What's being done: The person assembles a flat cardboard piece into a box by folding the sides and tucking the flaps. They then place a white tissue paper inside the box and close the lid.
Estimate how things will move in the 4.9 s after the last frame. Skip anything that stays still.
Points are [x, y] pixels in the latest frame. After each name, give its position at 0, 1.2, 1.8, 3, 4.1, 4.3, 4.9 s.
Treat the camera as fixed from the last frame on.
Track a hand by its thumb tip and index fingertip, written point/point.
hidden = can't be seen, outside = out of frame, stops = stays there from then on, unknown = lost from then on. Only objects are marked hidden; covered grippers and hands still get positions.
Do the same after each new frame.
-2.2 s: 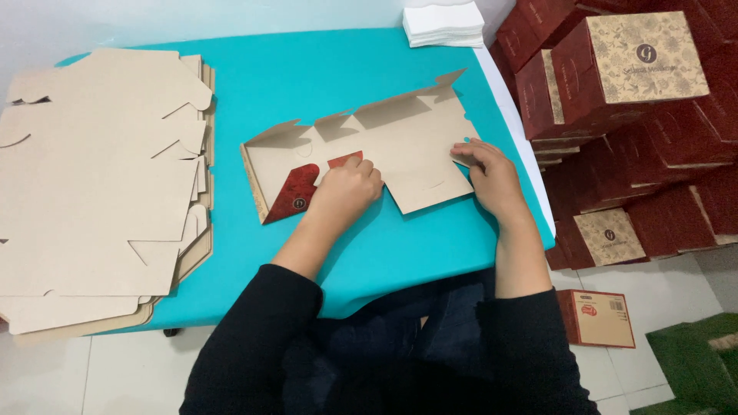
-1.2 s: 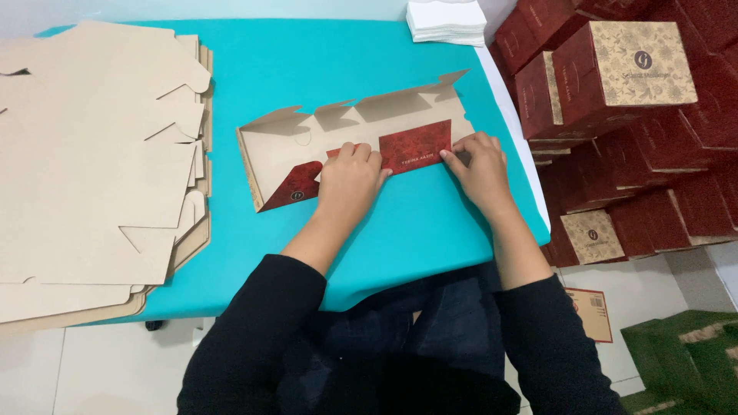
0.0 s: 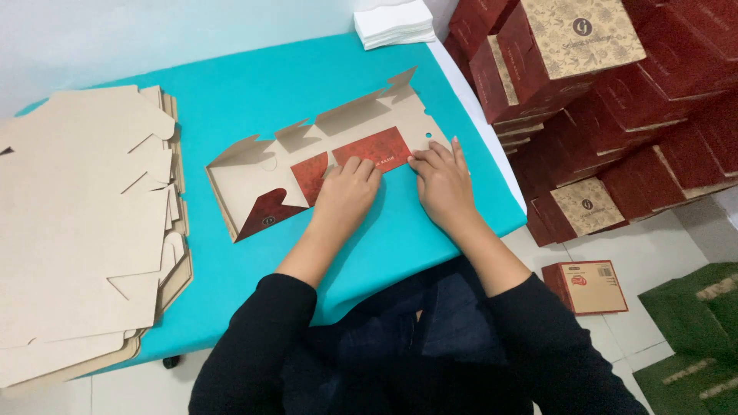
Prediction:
red and tan cardboard box: [332, 150] [333, 155] [335, 153] [330, 148] [328, 151] [331, 150] [315, 153]
left hand: [374, 182]/[370, 180] [396, 162]/[395, 167] [410, 168]/[402, 161] [424, 174]/[416, 164] [420, 179]/[415, 158] [396, 157]/[394, 136] [377, 137]/[384, 141]
right hand: [417, 169]/[409, 161] [474, 156]/[453, 134] [460, 162]/[444, 151] [436, 148]/[450, 104] [436, 149]/[433, 142] [447, 142]/[450, 115] [401, 130]/[398, 124]

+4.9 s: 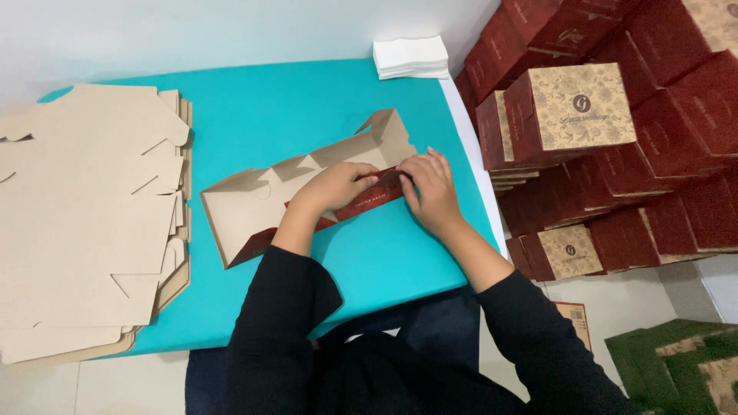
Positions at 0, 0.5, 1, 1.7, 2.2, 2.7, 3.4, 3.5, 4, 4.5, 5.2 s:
red and tan cardboard box: [317, 184] [324, 184] [313, 164] [305, 166] [306, 167] [307, 163] [308, 159] [308, 158] [327, 144] [338, 139] [339, 137]
left hand: [376, 178]/[383, 180] [380, 188]/[391, 180] [355, 175]/[358, 171] [351, 177]/[360, 139] [356, 178]/[368, 143] [266, 179]/[268, 166] [299, 200]/[294, 197] [303, 199]/[300, 195] [329, 187]/[324, 189] [328, 177]/[336, 172] [331, 177]/[345, 174]
right hand: [400, 175]/[397, 169] [409, 178]/[404, 172] [387, 160]/[380, 151] [379, 168]/[369, 159] [374, 174]/[366, 167] [382, 173]/[375, 168] [389, 169]/[379, 167] stops

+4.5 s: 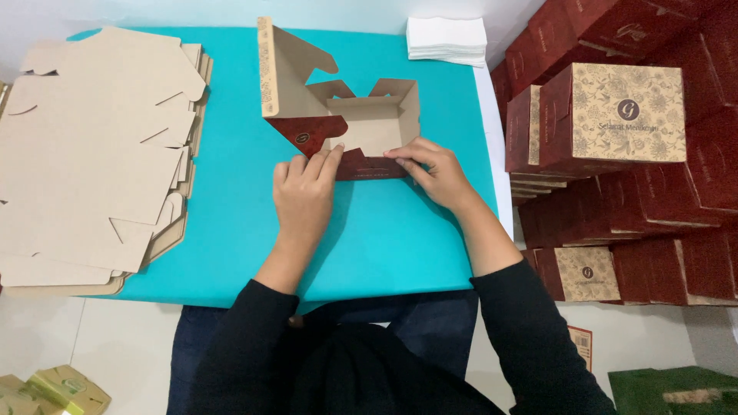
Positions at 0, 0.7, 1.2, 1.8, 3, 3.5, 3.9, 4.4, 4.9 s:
red and tan cardboard box: [346, 115] [348, 115] [349, 117] [360, 109] [336, 98] [332, 98] [348, 91] stops
left hand: [330, 155]/[339, 151] [334, 156]/[349, 155] [342, 163]/[360, 157] [352, 157]/[352, 153] [364, 177]/[353, 150] [327, 171]/[340, 154] [340, 163]/[342, 135] [328, 151]/[322, 142] [331, 151]/[324, 140]
right hand: [400, 157]/[387, 153] [395, 157]/[381, 153] [393, 157]/[379, 153] [380, 165]/[371, 161] [377, 183]/[363, 152] [372, 140]/[370, 121] [366, 145]/[365, 138] [377, 142]/[375, 135] [364, 142]/[362, 132]

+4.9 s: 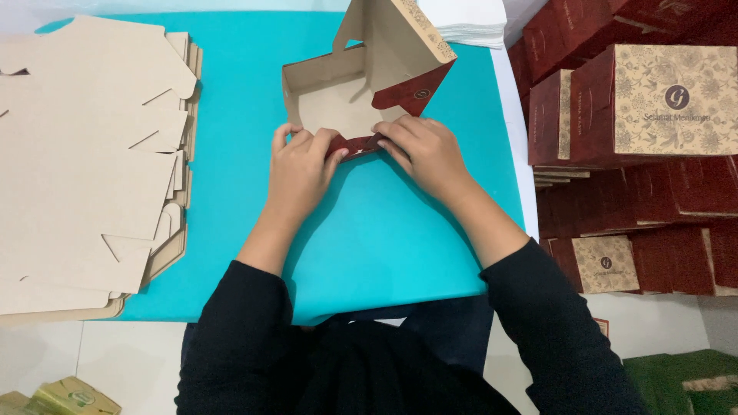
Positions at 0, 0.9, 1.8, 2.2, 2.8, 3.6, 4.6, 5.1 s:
red and tan cardboard box: [363, 86] [359, 87] [361, 86] [355, 83] [359, 131] [359, 130] [356, 131] [351, 127]
white tissue sheet: [466, 12] [466, 12] [466, 12] [466, 12] [466, 12] [466, 12] outside [338, 163]
left hand: [342, 150]/[334, 139] [349, 142]/[352, 130] [354, 138]/[351, 137] [354, 142]/[352, 142] [308, 129]/[289, 82] [316, 135]/[313, 89] [306, 135]/[311, 94] [309, 134]/[310, 94]
right hand: [379, 140]/[377, 130] [387, 135]/[363, 125] [380, 138]/[368, 134] [381, 137]/[368, 137] [407, 133]/[402, 149] [495, 13]/[515, 14] outside [370, 177]/[371, 174]

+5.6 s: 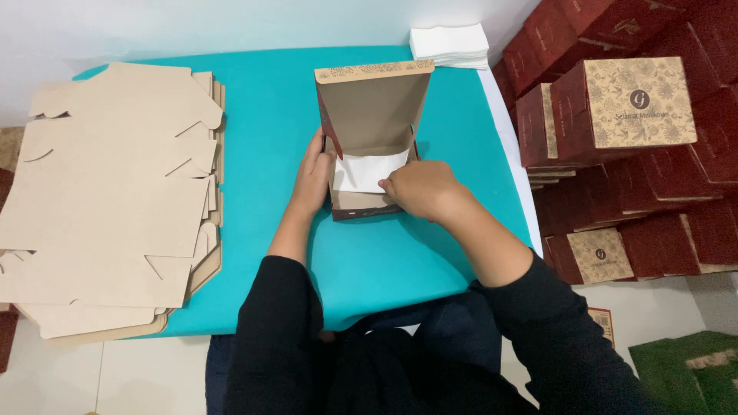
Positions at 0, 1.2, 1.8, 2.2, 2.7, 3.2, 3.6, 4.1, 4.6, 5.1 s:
red and tan cardboard box: [371, 143] [369, 154] [372, 164] [371, 165] [374, 162] [374, 150] stops
white tissue sheet: [369, 172] [389, 172] [389, 172] [389, 172] [389, 172] [389, 172] [389, 172] hidden hidden hidden
left hand: [333, 151]/[331, 117] [328, 165]/[315, 105] [327, 148]/[322, 109] [323, 145]/[316, 109] [337, 159]/[323, 110] [337, 151]/[321, 112] [332, 174]/[334, 128] [336, 178]/[348, 149] [336, 178]/[343, 150] [337, 181]/[338, 166]
right hand: [388, 179]/[403, 194] [411, 149]/[424, 102] [414, 159]/[419, 113] [415, 161]/[419, 116] [416, 154]/[421, 107] [413, 150]/[418, 104] [421, 166]/[419, 111] [421, 166]/[409, 144] [420, 168]/[412, 153] [422, 165]/[415, 155]

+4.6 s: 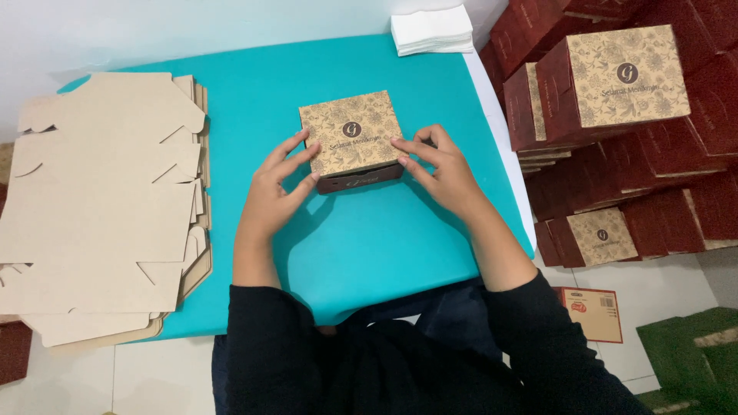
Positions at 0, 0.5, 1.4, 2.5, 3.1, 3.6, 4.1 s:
red and tan cardboard box: [352, 141] [353, 140] [352, 140] [360, 132] [407, 146] [642, 247] [624, 234]
left hand: [317, 175]/[321, 147] [319, 179]/[318, 163] [319, 174]/[320, 165] [323, 159]/[316, 147] [388, 219]/[347, 154] [386, 213]/[384, 173] [383, 218]/[386, 180]
right hand: [403, 160]/[394, 145] [405, 157]/[398, 147] [403, 160]/[395, 154] [396, 170]/[408, 129] [407, 188]/[428, 161] [632, 269]/[627, 262] [632, 249]/[629, 262]

